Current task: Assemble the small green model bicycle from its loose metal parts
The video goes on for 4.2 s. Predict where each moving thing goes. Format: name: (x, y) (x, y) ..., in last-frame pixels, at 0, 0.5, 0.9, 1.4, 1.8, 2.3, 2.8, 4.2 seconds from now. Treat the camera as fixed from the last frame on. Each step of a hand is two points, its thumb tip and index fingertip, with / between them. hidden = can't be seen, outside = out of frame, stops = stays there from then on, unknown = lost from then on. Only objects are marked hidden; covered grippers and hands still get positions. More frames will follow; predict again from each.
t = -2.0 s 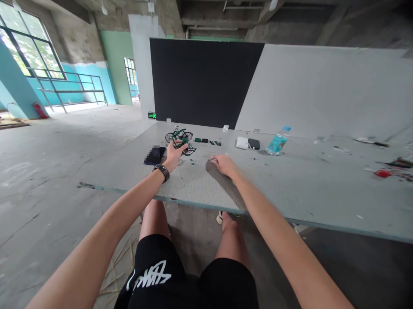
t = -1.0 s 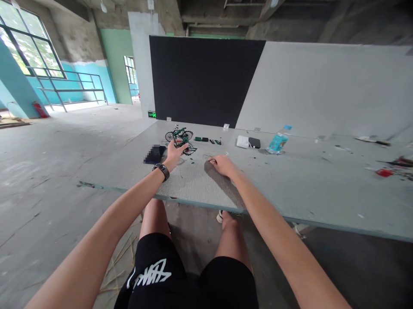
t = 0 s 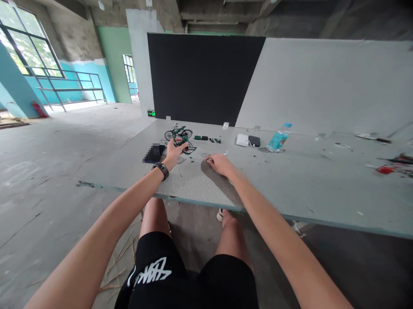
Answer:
green model bicycle: (183, 142) (184, 143) (184, 143) (183, 143) (186, 145) (190, 148) stops
left hand: (188, 142)/(182, 140) (188, 142)/(181, 141) (188, 142)/(182, 140) (188, 142)/(182, 141) (192, 146)/(186, 142) (195, 151)/(192, 144) stops
right hand: (209, 160)/(204, 161) (209, 160)/(204, 161) (209, 160)/(204, 161) (208, 160)/(205, 161) (206, 154)/(201, 155) (201, 154)/(195, 154) (201, 155)/(197, 156) (201, 155)/(197, 157)

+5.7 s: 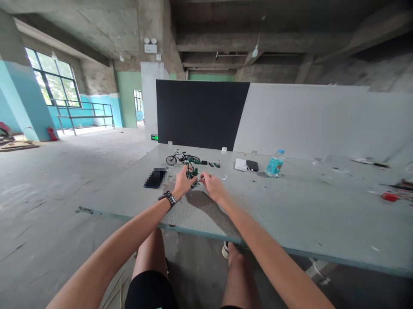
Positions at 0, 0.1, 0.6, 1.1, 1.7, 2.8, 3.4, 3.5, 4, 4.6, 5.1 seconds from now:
small screwdriver: (201, 179) (200, 179) (201, 182) (198, 179) (196, 179) (200, 179) (201, 180) (201, 179) (203, 180) (215, 175) (210, 180)
right hand: (200, 180)/(200, 178) (200, 181)/(200, 180) (199, 182)/(200, 186) (202, 182)/(199, 180) (198, 182)/(197, 181) (200, 179)/(201, 180) (201, 180)/(201, 180) (201, 181)/(202, 180) (199, 178)/(204, 180) (213, 172)/(210, 176) (208, 182)/(208, 181)

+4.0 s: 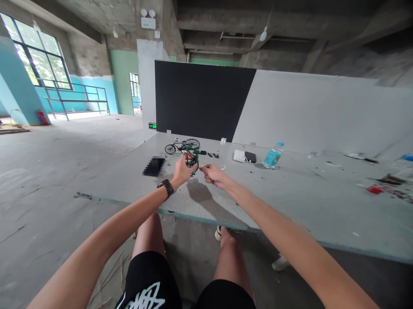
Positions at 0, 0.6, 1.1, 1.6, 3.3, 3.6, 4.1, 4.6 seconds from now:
green model bicycle: (192, 157) (191, 158) (191, 161) (207, 164) (210, 167) (210, 168) (199, 156) (195, 156)
small screwdriver: (203, 169) (215, 165) (209, 169) hidden hidden hidden (217, 171) (218, 175)
left hand: (196, 164)/(192, 158) (195, 159)/(190, 156) (198, 163)/(191, 159) (204, 173)/(206, 157) (209, 175)/(210, 158) (209, 175)/(209, 158) (202, 163)/(194, 145) (200, 161)/(191, 145)
right hand: (199, 168)/(204, 169) (213, 162)/(210, 166) (208, 171)/(208, 171) (207, 171)/(206, 170) unknown

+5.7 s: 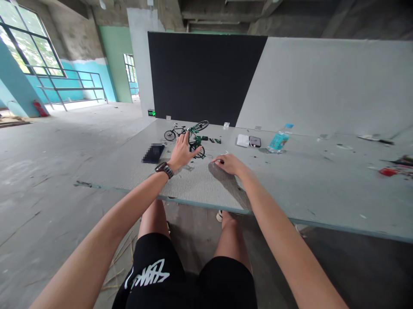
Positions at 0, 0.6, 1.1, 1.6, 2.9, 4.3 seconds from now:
small screwdriver: (220, 161) (219, 161) (218, 161) (217, 160) (211, 152) (204, 151)
left hand: (201, 147)/(192, 129) (201, 147)/(191, 130) (201, 146)/(191, 130) (201, 145)/(192, 132) (198, 140)/(203, 144) (196, 140)/(199, 141)
right hand: (216, 162)/(212, 163) (217, 162)/(211, 163) (217, 160)/(212, 163) (216, 160)/(212, 162) (207, 150)/(202, 150) (203, 153)/(198, 151)

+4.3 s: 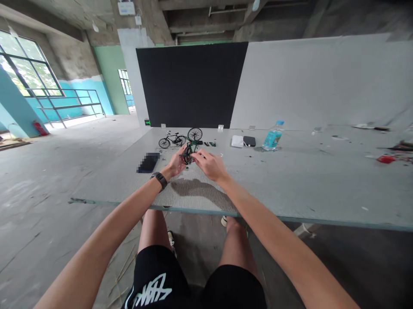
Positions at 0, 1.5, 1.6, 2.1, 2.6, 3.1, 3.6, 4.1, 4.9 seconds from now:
right hand: (195, 159)/(191, 156) (196, 156)/(195, 158) (196, 156)/(196, 159) (193, 155)/(194, 161) (192, 157)/(195, 162) (193, 159)/(193, 160) (192, 155)/(195, 161) (195, 158)/(198, 160) (194, 156)/(200, 163)

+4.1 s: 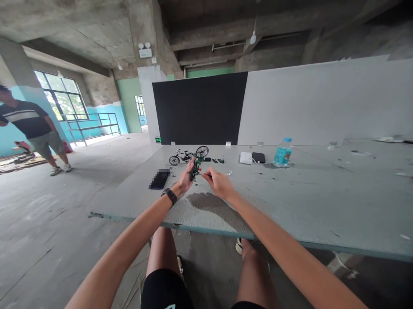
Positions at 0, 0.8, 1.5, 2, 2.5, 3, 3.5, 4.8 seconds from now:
green model bicycle: (197, 164) (197, 165) (201, 172) (183, 162) (184, 163) (182, 161) (185, 166) (182, 170)
small screwdriver: (205, 175) (207, 179) (228, 173) hidden hidden hidden hidden hidden
thin metal wire part: hidden hidden hidden hidden hidden (225, 176) (226, 176) (198, 171)
left hand: (193, 162)/(196, 158) (195, 162)/(197, 159) (205, 180)/(200, 161) (185, 169)/(180, 154) (183, 171)/(182, 162) (183, 168)/(178, 159) (185, 173)/(181, 163) (199, 168)/(199, 169)
right hand: (202, 175)/(206, 177) (202, 174)/(207, 180) (228, 175)/(225, 171) (227, 176)/(227, 176) (228, 176)/(228, 175) (227, 176)/(228, 175) (227, 177)/(227, 176) (197, 174)/(198, 171)

